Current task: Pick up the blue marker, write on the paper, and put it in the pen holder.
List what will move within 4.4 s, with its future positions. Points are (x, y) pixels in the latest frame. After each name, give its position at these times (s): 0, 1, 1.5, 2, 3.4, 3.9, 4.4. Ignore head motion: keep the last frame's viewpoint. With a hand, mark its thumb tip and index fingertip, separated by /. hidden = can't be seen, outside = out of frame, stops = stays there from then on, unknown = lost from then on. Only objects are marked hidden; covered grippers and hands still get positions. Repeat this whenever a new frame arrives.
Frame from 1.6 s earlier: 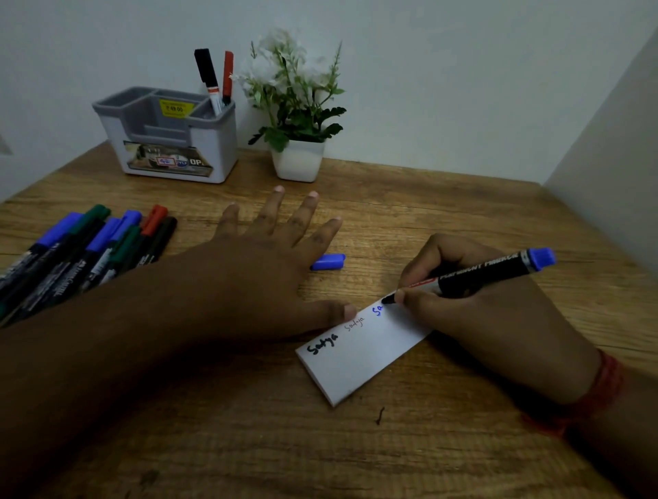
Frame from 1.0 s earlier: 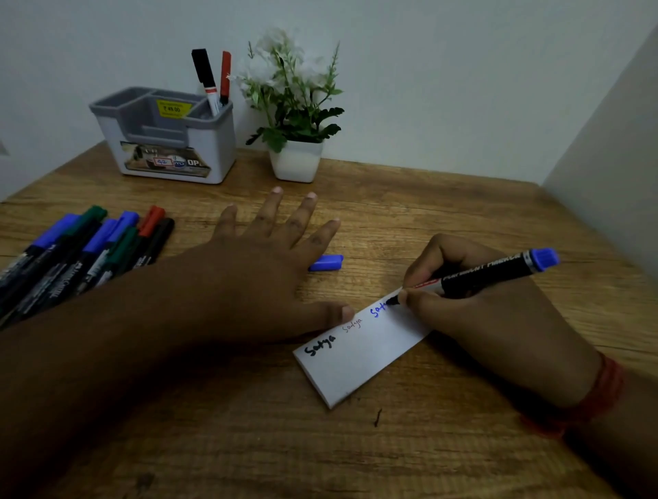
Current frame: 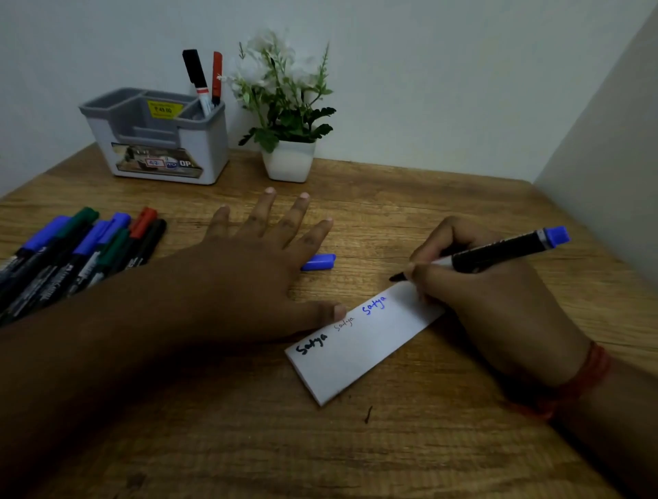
thick blue permanent marker: (481, 256) (463, 222) (448, 226) (446, 237) (188, 1) hidden hidden
blue marker cap: (318, 262) (333, 220) (351, 230) (361, 238) hidden hidden hidden
left hand: (340, 310)/(333, 216) (339, 230)/(341, 208) (358, 242)/(358, 219) (365, 245)/(359, 239) (154, 116)/(102, 47) (163, 124)/(120, 61) (167, 130)/(120, 66)
right hand: (408, 268)/(417, 271) (449, 216)/(432, 216) (432, 226)/(423, 225) (427, 244)/(440, 239) outside (177, 67)/(182, 32) outside

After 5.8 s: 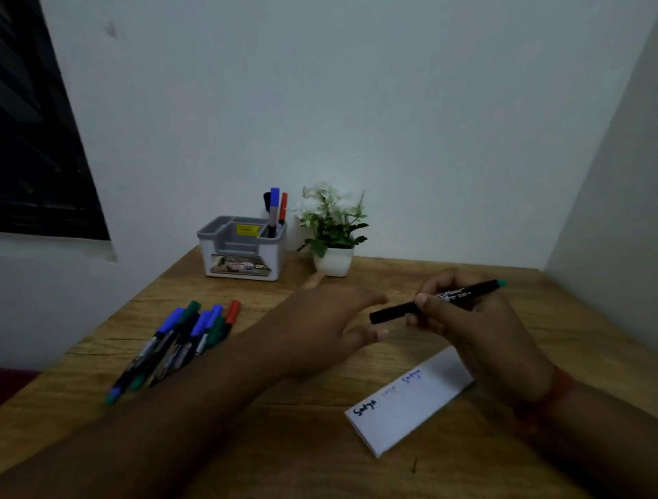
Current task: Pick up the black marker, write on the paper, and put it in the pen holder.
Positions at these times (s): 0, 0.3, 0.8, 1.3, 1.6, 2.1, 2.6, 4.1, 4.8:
thin black marker with teal end: (440, 300) (431, 305) (446, 297) (493, 271) (473, 279) (505, 335) (503, 341) stops
black marker cap: (389, 314) (386, 320) (403, 312) (382, 334) stops
left hand: (386, 325)/(391, 290) (386, 324)/(388, 331) (398, 315)/(391, 318) (384, 336)/(379, 335) (394, 344)/(377, 303) (394, 380)/(370, 302) (394, 382)/(369, 304) (396, 383)/(372, 305) (396, 384)/(374, 306)
right hand: (420, 298)/(418, 298) (411, 310)/(406, 308) (433, 283)/(420, 293) (485, 255)/(470, 271) (464, 264)/(446, 278) (449, 346)/(449, 338) (447, 359)/(454, 354) stops

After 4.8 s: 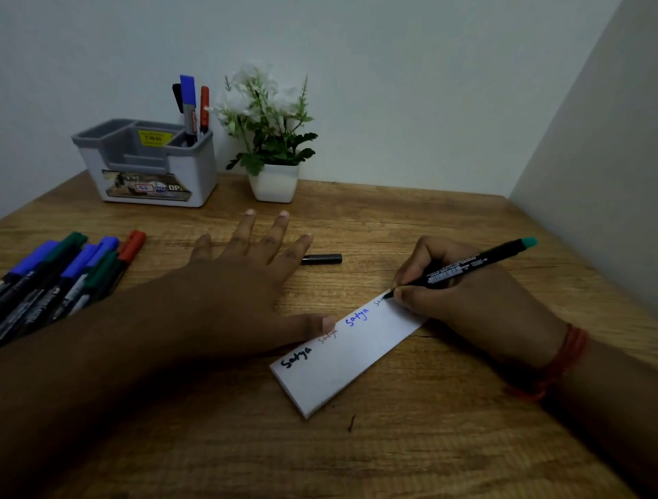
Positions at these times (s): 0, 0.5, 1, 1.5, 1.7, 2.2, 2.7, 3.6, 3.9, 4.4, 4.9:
thin black marker with teal end: (459, 269) (461, 267) (459, 265) (501, 237) (487, 243) (477, 236) (472, 235) (439, 245) (434, 244) (378, 245) (182, 87)
black marker cap: (321, 259) (321, 259) (321, 259) (321, 259) (321, 259) (337, 247) (349, 245) (357, 247) (360, 251) (323, 284) hidden
left hand: (332, 325)/(314, 232) (333, 325)/(316, 232) (332, 325)/(316, 234) (328, 296)/(319, 218) (314, 269)/(316, 227) (316, 246)/(321, 247) (326, 241)/(332, 243) (337, 227)/(335, 260) (341, 235)/(341, 266) (247, 194)/(234, 131) (129, 153)/(77, 97)
right hand: (397, 292)/(406, 288) (402, 293)/(411, 288) (400, 289)/(409, 285) (419, 242)/(430, 239) (414, 241)/(419, 227) (421, 235)/(421, 235) (423, 235)/(418, 237) (416, 245)/(390, 236) (413, 242)/(390, 240) (364, 256)/(342, 252) (174, 89)/(196, 107)

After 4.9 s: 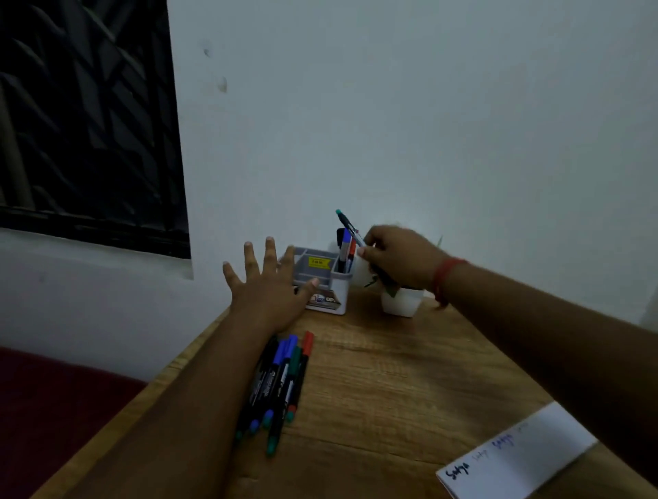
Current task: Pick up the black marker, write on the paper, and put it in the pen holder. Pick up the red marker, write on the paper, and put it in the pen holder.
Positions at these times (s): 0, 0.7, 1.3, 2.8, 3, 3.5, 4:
thin black marker with teal end: (361, 242) (316, 241) (307, 247) stops
thin red marker with teal end: (300, 374) (300, 374) (300, 374) (517, 355) (537, 355) (531, 361) (576, 344)
red marker cap: (307, 343) (307, 343) (307, 343) (466, 365) (484, 371) (476, 369) (467, 363)
left hand: (317, 279)/(289, 241) (316, 283)/(288, 247) (312, 283)/(282, 250) (434, 331)/(416, 271) (489, 380)/(486, 341) (484, 372)/(478, 390) (468, 358)/(470, 385)
right hand: (359, 245)/(366, 253) (312, 229)/(317, 222) (316, 282)/(313, 279) (502, 361)/(500, 353) (524, 359)/(518, 353) (512, 360)/(505, 360) (566, 329)/(567, 338)

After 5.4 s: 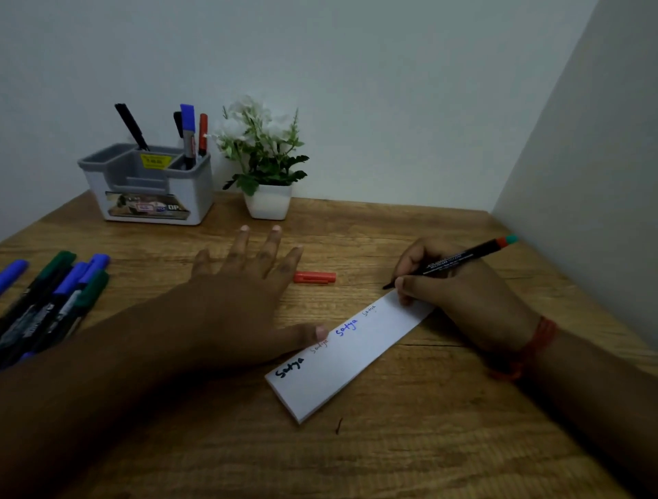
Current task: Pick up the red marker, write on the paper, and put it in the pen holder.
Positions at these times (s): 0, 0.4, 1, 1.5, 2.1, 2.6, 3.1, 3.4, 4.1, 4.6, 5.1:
thin red marker with teal end: (450, 262) (451, 265) (448, 268) (449, 265) (450, 266) (454, 264) (452, 261) (467, 253) (440, 255) (452, 241) (422, 262)
red marker cap: (315, 278) (315, 278) (315, 278) (315, 278) (315, 278) (315, 278) (315, 278) (315, 278) (318, 276) (340, 260) (357, 271)
left hand: (326, 333)/(302, 246) (329, 333)/(305, 246) (328, 332)/(308, 248) (329, 332)/(309, 247) (330, 332)/(310, 247) (332, 333)/(311, 247) (329, 332)/(309, 248) (329, 335)/(311, 248) (313, 275)/(313, 265) (326, 268)/(329, 257) (346, 273)/(346, 271)
right hand: (400, 283)/(400, 280) (401, 288)/(405, 285) (401, 292)/(403, 291) (399, 289)/(405, 288) (401, 287)/(407, 286) (406, 288)/(410, 286) (405, 284)/(410, 283) (415, 271)/(418, 271) (396, 260)/(394, 250) (417, 243)/(416, 246) (387, 282)/(390, 266)

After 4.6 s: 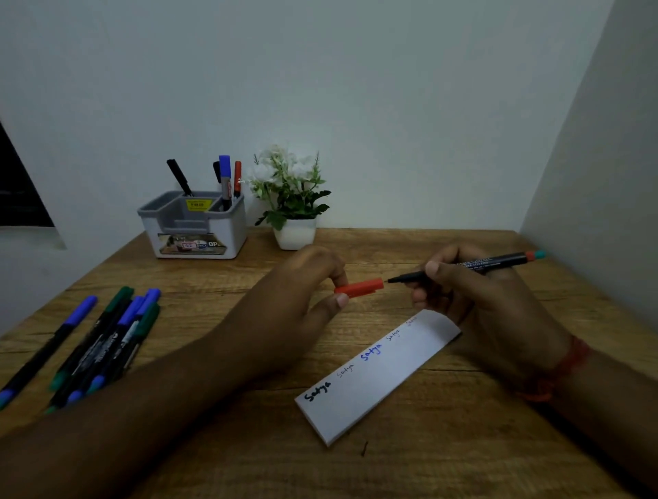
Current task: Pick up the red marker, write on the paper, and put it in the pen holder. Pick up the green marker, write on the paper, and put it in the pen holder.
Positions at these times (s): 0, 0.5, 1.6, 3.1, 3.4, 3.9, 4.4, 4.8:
thin red marker with teal end: (466, 268) (438, 288) (300, 218) (190, 187) stops
red marker cap: (360, 288) (375, 299) (297, 272) (185, 167) stops
thin green marker with teal end: (129, 353) (129, 353) (129, 353) (129, 353) (129, 353) (125, 396) (311, 273) (380, 270)
left hand: (347, 296)/(349, 286) (365, 300)/(365, 298) (193, 211)/(156, 160) (164, 216)/(122, 185) (153, 218)/(110, 192) (158, 221)/(116, 193) (223, 209)/(192, 160) (336, 293)/(345, 298)
right hand: (431, 270)/(431, 273) (403, 308)/(405, 293) (275, 233)/(288, 241) (154, 140)/(150, 121) (151, 350)/(120, 351) (133, 379)/(102, 387) (295, 281)/(297, 268) (358, 279)/(355, 271)

